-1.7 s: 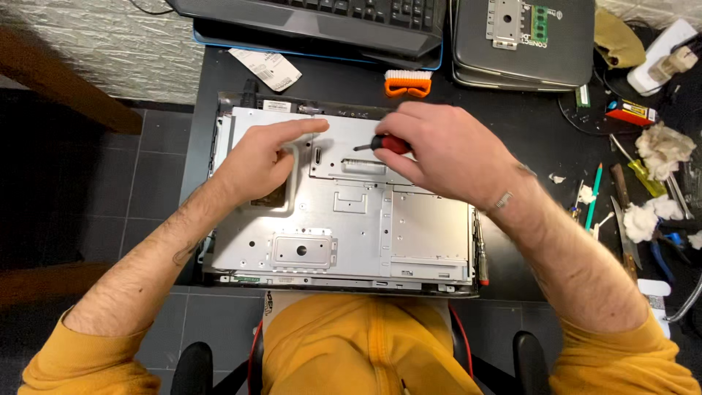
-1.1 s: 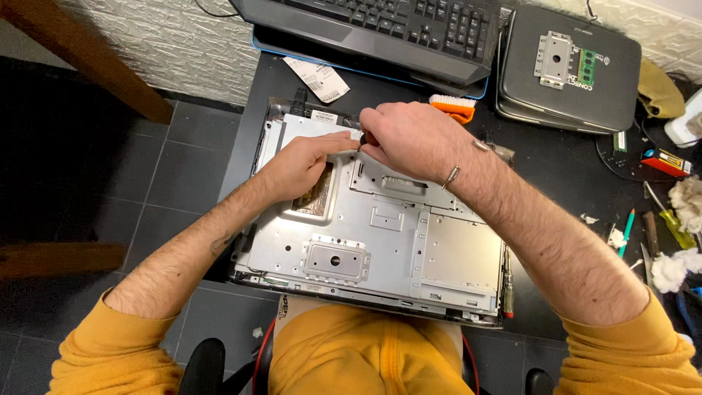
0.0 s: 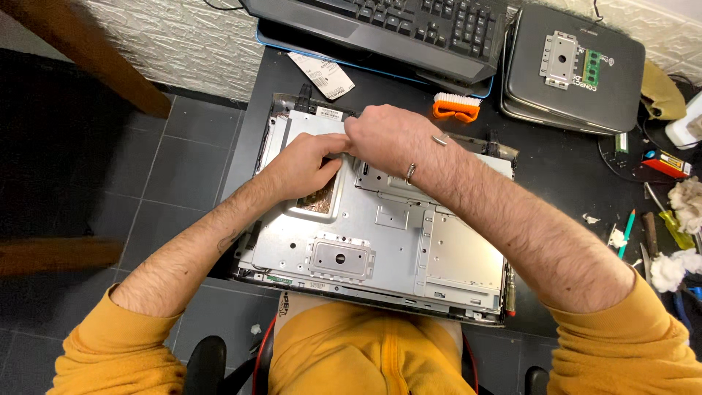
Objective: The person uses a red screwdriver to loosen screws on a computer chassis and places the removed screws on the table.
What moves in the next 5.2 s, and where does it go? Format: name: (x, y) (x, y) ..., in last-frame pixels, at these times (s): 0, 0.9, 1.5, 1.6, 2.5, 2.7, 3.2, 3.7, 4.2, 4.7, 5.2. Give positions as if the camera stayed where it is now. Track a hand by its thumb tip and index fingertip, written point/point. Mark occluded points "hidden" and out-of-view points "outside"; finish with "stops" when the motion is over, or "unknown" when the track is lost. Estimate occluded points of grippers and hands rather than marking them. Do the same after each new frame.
stubby red and black screwdriver: hidden hidden (357, 125) (355, 135) (359, 131) (368, 136) (369, 147) (366, 140) (363, 130) (362, 132) (362, 141)
left hand: (338, 162)/(359, 152) (353, 154)/(367, 93) (379, 151)/(366, 138) (377, 154)/(370, 139) (380, 153)/(367, 136) (373, 152)/(363, 142) (369, 157)/(367, 151) (371, 154)/(367, 141) (374, 149)/(367, 136) (371, 150)/(362, 136) (371, 154)/(367, 138)
right hand: (351, 146)/(364, 143) (350, 149)/(349, 133) (352, 139)/(364, 124) (362, 142)/(360, 134) (361, 144)/(355, 132) (368, 148)/(358, 144) (369, 148)/(365, 147) (362, 153)/(362, 143) (358, 147)/(357, 135) (361, 146)/(357, 136) (363, 144)/(359, 138)

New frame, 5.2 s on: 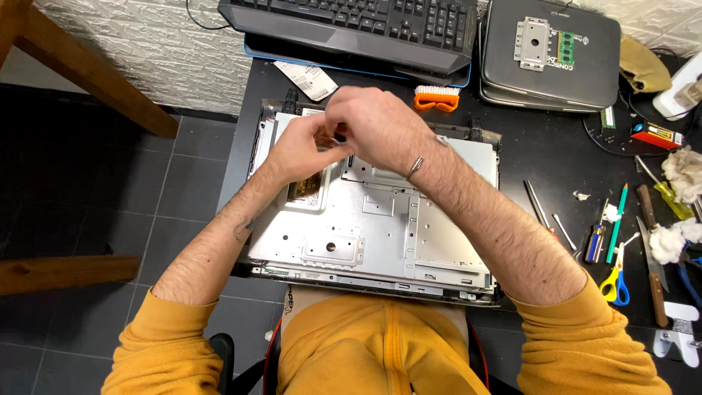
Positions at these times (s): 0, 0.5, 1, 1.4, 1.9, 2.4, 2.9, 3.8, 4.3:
stubby red and black screwdriver: (339, 134) (338, 125) (341, 132) (342, 126) (502, 181) (557, 267) (535, 273) (550, 278) (552, 279)
small metal screw: hidden hidden hidden hidden (331, 215) (393, 200) (502, 170) hidden hidden
left hand: (350, 147)/(346, 132) (350, 138)/(342, 127) (340, 154)/(332, 148) (340, 147)/(333, 146) (325, 217)/(328, 216) (385, 204)/(391, 200) (494, 171)/(501, 168) (586, 155)/(586, 161) (630, 142)/(631, 149)
right hand: (341, 137)/(336, 132) (339, 135)/(335, 128) (351, 135)/(337, 133) (351, 132)/(335, 123) (509, 193)/(502, 171) (548, 271)/(564, 257) (523, 274)/(536, 263) (540, 276)/(550, 267) (543, 277)/(553, 269)

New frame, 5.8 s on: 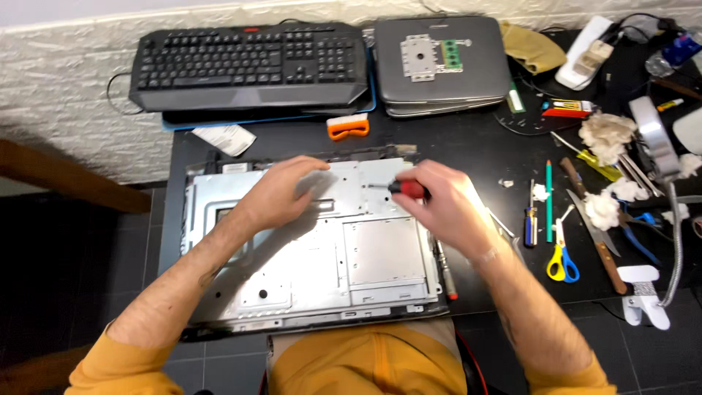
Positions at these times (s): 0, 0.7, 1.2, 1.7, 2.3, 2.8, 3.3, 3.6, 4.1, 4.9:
stubby red and black screwdriver: (404, 188) (374, 174) (374, 176) (373, 176) (366, 175) hidden hidden hidden (354, 165) (356, 160)
right hand: (399, 198)/(401, 179) (368, 183)/(378, 176) (372, 180)/(384, 178) (374, 179)/(383, 177) (357, 180)/(386, 178) (360, 186)/(353, 179) (357, 176)/(372, 170) (379, 183)/(372, 184) (348, 171)/(348, 161) (351, 169)/(367, 159)

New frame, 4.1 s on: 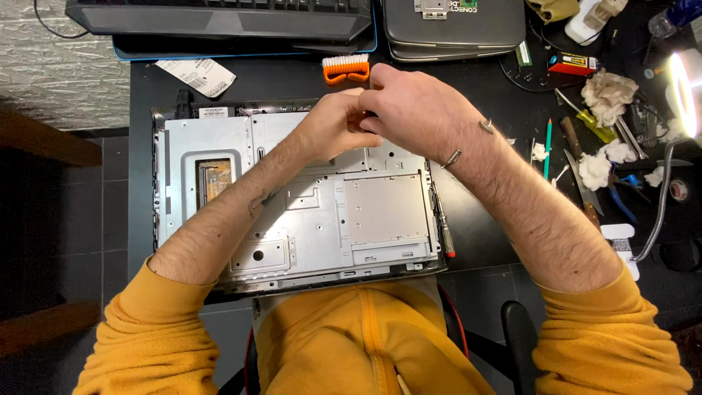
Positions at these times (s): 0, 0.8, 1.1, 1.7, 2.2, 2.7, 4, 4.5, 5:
stubby red and black screwdriver: (367, 114) (369, 108) (372, 115) (376, 111) (378, 112) (373, 111) (377, 119) (376, 122) (378, 124)
left hand: (380, 141)/(382, 124) (382, 132)/(376, 122) (382, 134)/(383, 129) (383, 136)/(368, 127) (379, 134)/(374, 130) (383, 135)/(367, 119) (378, 132)/(368, 124) (378, 133)/(375, 133) (362, 143)/(367, 137)
right hand: (361, 121)/(360, 109) (363, 119)/(381, 108) (375, 131)/(369, 118) (371, 119)/(379, 112) (368, 121)/(376, 119) (372, 120)/(375, 110) (388, 120)/(371, 125) (383, 126)/(361, 125) (385, 124)/(370, 126)

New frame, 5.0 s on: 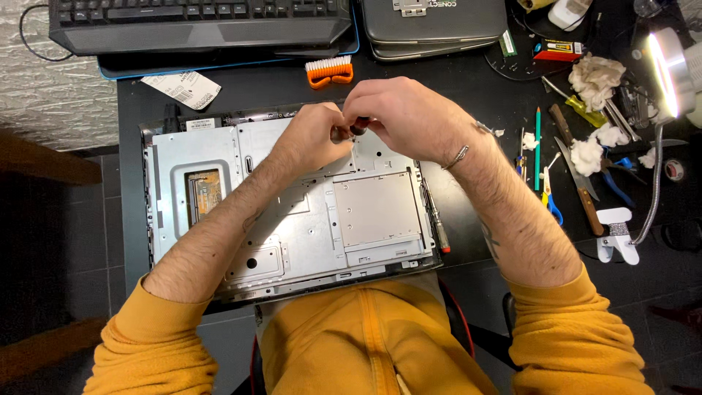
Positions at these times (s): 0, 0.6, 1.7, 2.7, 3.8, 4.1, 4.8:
stubby red and black screwdriver: (359, 125) (428, 120) (485, 215) (482, 204) (398, 204) (331, 193) (312, 185)
left hand: (348, 144)/(352, 138) (363, 120)/(364, 119) (513, 70)/(516, 75) (444, 108)/(461, 97) (322, 247)/(303, 206) (328, 234)/(303, 186) (327, 226)/(299, 180)
right hand: (366, 125)/(351, 127) (429, 135)/(424, 110) (492, 221)/(494, 209) (489, 212)/(493, 203) (395, 203)/(392, 192) (330, 192)/(339, 189) (319, 182)/(329, 183)

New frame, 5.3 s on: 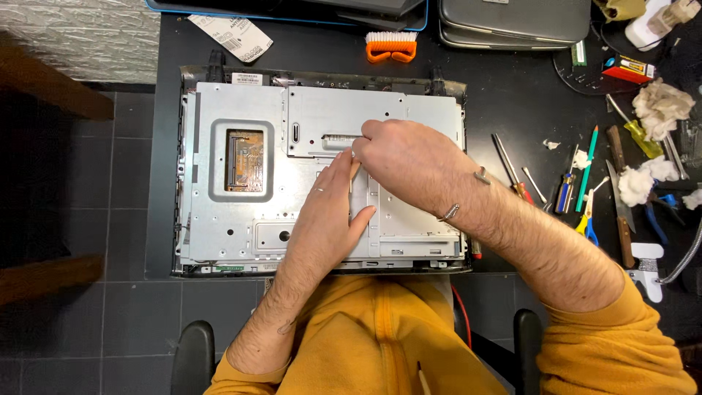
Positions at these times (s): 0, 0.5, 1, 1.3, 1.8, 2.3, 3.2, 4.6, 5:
left hand: (372, 206)/(351, 153) (343, 252)/(337, 228) (335, 245)/(333, 230) (332, 243)/(333, 230) stops
right hand: (375, 159)/(379, 160) (377, 152)/(386, 164) (369, 150)/(380, 165) (377, 152)/(386, 170) (364, 149)/(371, 157) (367, 160)/(378, 156) (369, 154)/(375, 152) (367, 156)/(367, 146) (372, 162)/(368, 147)

